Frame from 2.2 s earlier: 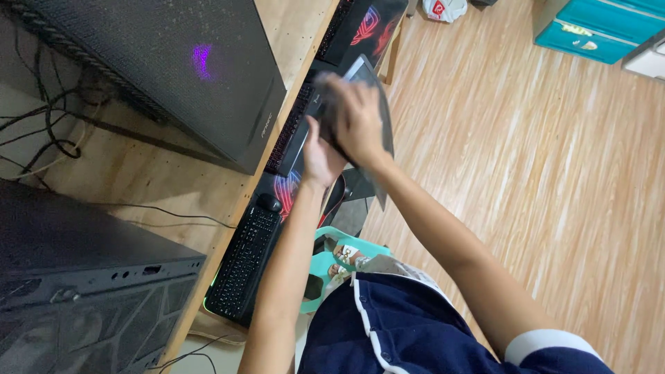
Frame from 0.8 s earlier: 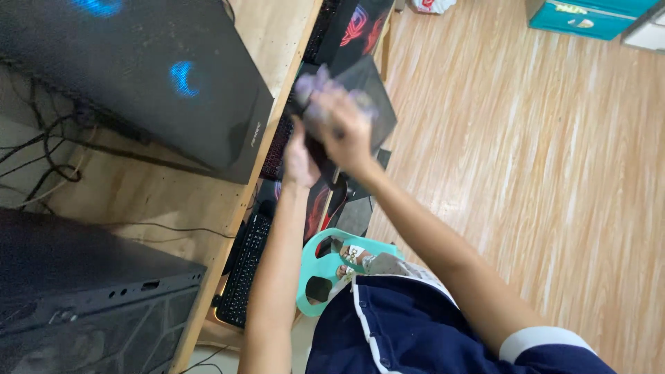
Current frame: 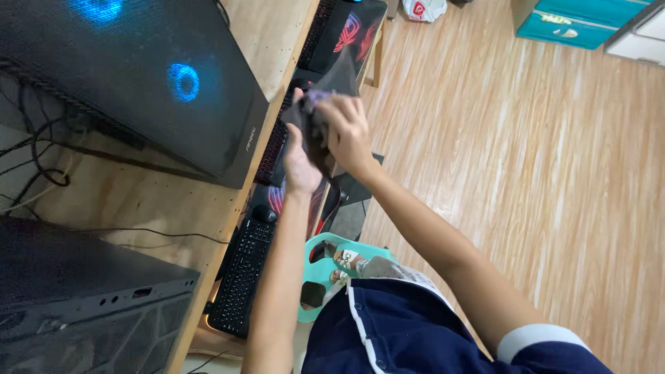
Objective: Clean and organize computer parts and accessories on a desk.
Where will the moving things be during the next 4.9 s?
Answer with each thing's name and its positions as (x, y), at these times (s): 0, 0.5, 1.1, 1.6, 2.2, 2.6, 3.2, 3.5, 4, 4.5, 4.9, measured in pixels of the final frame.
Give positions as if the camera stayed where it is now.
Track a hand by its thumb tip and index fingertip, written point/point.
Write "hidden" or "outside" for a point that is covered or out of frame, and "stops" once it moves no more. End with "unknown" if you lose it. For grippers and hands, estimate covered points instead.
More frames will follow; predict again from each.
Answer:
black mesh dust filter: (324, 112) (319, 123) (345, 147) (329, 136) (332, 134) (317, 118) (327, 129) (334, 139) (341, 139) (345, 135) (344, 148)
gray-purple cleaning cloth: (320, 110) (377, 125) (393, 88) (312, 129) (325, 101) (313, 116) (373, 124) (376, 95) (318, 104) (319, 105) (367, 101)
left hand: (285, 122)/(298, 92) (263, 121)/(286, 96) (322, 135)/(327, 109) (294, 111)/(312, 105) (295, 112)/(314, 96) (274, 104)/(282, 85) (298, 116)/(301, 94) (299, 119)/(315, 105) (295, 120)/(323, 108) (293, 118)/(316, 103) (282, 116)/(324, 102)
right hand: (329, 118)/(318, 102) (372, 87)/(363, 99) (367, 78)/(377, 72) (314, 151)/(306, 126) (333, 112)/(321, 95) (313, 140)/(300, 118) (354, 98)/(354, 93) (390, 63)/(395, 59) (308, 124)/(308, 102) (308, 114)/(307, 96) (360, 79)/(361, 66)

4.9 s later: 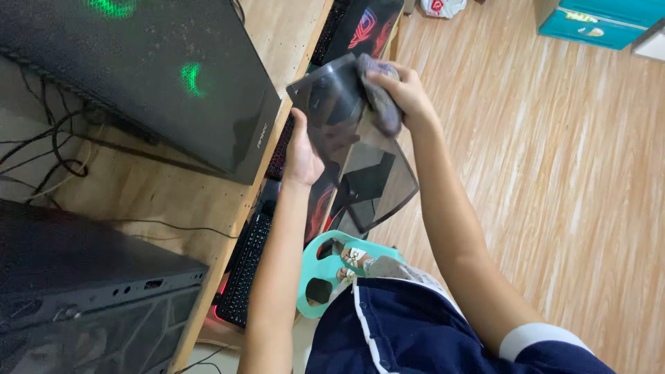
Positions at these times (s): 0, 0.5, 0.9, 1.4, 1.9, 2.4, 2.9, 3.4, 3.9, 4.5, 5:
black mesh dust filter: (353, 143) (363, 137) (354, 134) (342, 136) (338, 121) (336, 115) (338, 135) (318, 89) (276, 50) outside hidden
gray-purple cleaning cloth: (379, 96) (378, 97) (353, 90) (387, 112) (337, 111) (373, 102) (379, 121) (380, 107) (366, 85) (176, 141) outside
left hand: (292, 109)/(335, 96) (334, 112)/(344, 87) (322, 116)/(325, 92) (284, 127)/(302, 95) (304, 114)/(320, 92) (309, 119)/(322, 99) (363, 171)/(377, 146) (284, 101)/(256, 78) (230, 88)/(188, 47) outside unknown
right hand: (372, 73)/(374, 60) (366, 94)/(362, 75) (346, 96)/(351, 80) (376, 105)/(364, 91) (332, 132)/(326, 117) (375, 99)/(382, 66) (367, 105)/(374, 85) (368, 91)/(359, 66) (343, 63)/(344, 20) (124, 125)/(54, 7) unknown

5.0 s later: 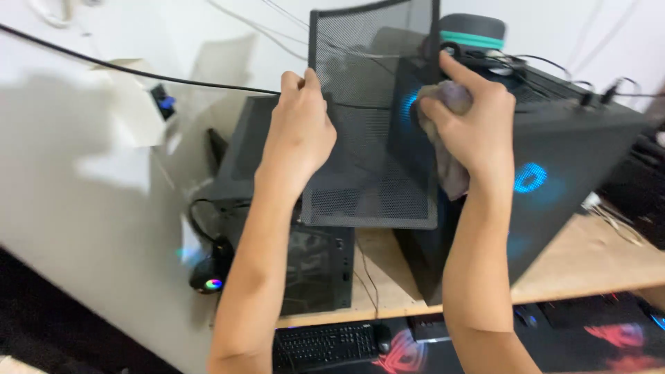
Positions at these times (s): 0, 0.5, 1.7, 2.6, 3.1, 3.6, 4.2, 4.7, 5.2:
black mesh dust filter: (372, 119) (287, 139) (287, 145) (347, 137) stops
gray-purple cleaning cloth: (447, 130) (350, 139) (386, 157) (586, 176) (559, 172) (531, 164) (533, 186) (654, 171) outside
black and red wired headset: (483, 60) (483, 60) (483, 60) (483, 60) (509, 68) (528, 73) (507, 78) (509, 78) (516, 75)
left hand: (319, 104)/(311, 66) (246, 124)/(246, 112) (310, 117)/(295, 108) (489, 153)/(485, 122) unknown
right hand: (431, 97)/(451, 48) (326, 115)/(332, 112) (376, 141)/(392, 132) (616, 163)/(639, 154) (581, 123)/(590, 114) (495, 116)/(495, 114) (522, 159)/(547, 125) outside outside

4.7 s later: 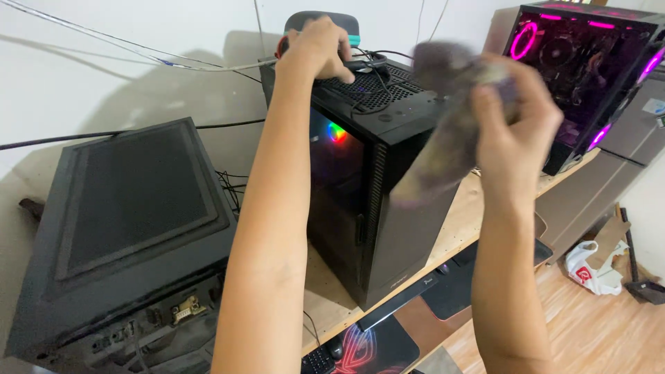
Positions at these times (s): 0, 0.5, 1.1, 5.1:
gray-purple cleaning cloth: (452, 119) (482, 110) (372, 131) (425, 155)
black and red wired headset: (327, 60) (330, 56) (341, 34) hidden
left hand: (344, 85)/(343, 61) (333, 87)/(345, 68) (357, 38)/(367, 8) (326, 126)/(337, 93)
right hand: (472, 93)/(477, 72) (517, 81)/(529, 62) (380, 117)/(365, 67) (403, 115)/(391, 101)

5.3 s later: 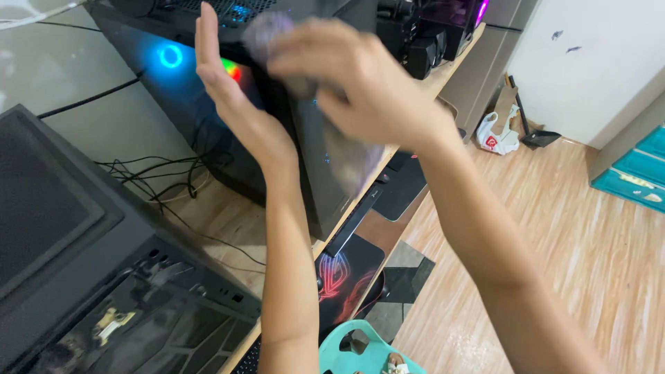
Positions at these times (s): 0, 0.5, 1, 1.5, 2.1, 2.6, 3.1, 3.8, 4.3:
gray-purple cleaning cloth: (327, 109) (385, 148) (310, 121) (323, 181) (328, 133) (328, 165) (337, 152) (343, 163) (332, 185)
left hand: (203, 79)/(213, 21) (257, 164)/(234, 121) (246, 184)/(237, 136) (267, 201)/(245, 139) (320, 225)/(249, 160) (330, 255)/(262, 182) (340, 253)/(277, 178) (344, 247)/(289, 180) (349, 249)/(295, 194)
right hand: (330, 92)/(283, 69) (397, 126)/(373, 101) (317, 84)/(317, 85) (339, 192)/(324, 176) (329, 99)/(334, 75) (321, 195)/(317, 176) (353, 110)/(355, 104) (355, 137)/(362, 117) (323, 212)/(325, 193)

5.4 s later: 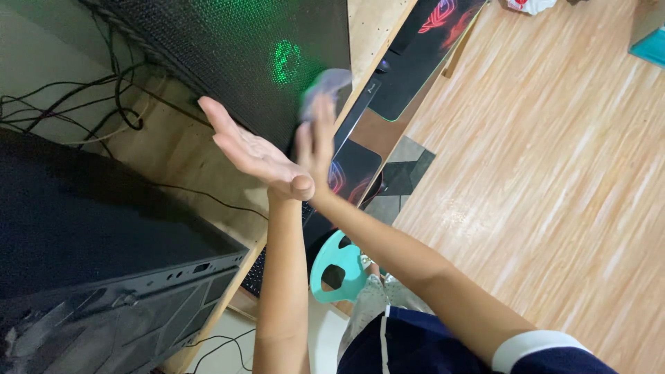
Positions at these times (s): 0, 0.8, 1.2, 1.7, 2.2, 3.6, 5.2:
gray-purple cleaning cloth: (322, 96) (349, 92) (322, 157) (362, 110) (367, 134) (297, 139) outside
left hand: (302, 180)/(212, 137) (299, 190)/(207, 146) (303, 193)/(211, 145) (367, 140)/(346, 115) (358, 113)/(354, 99) (267, 190)/(316, 123) outside
right hand: (312, 126)/(324, 102) (338, 109)/(347, 87) (316, 191)/(315, 169) (388, 131)/(363, 85) (384, 109)/(384, 44) (297, 141)/(276, 109) (273, 79)/outside

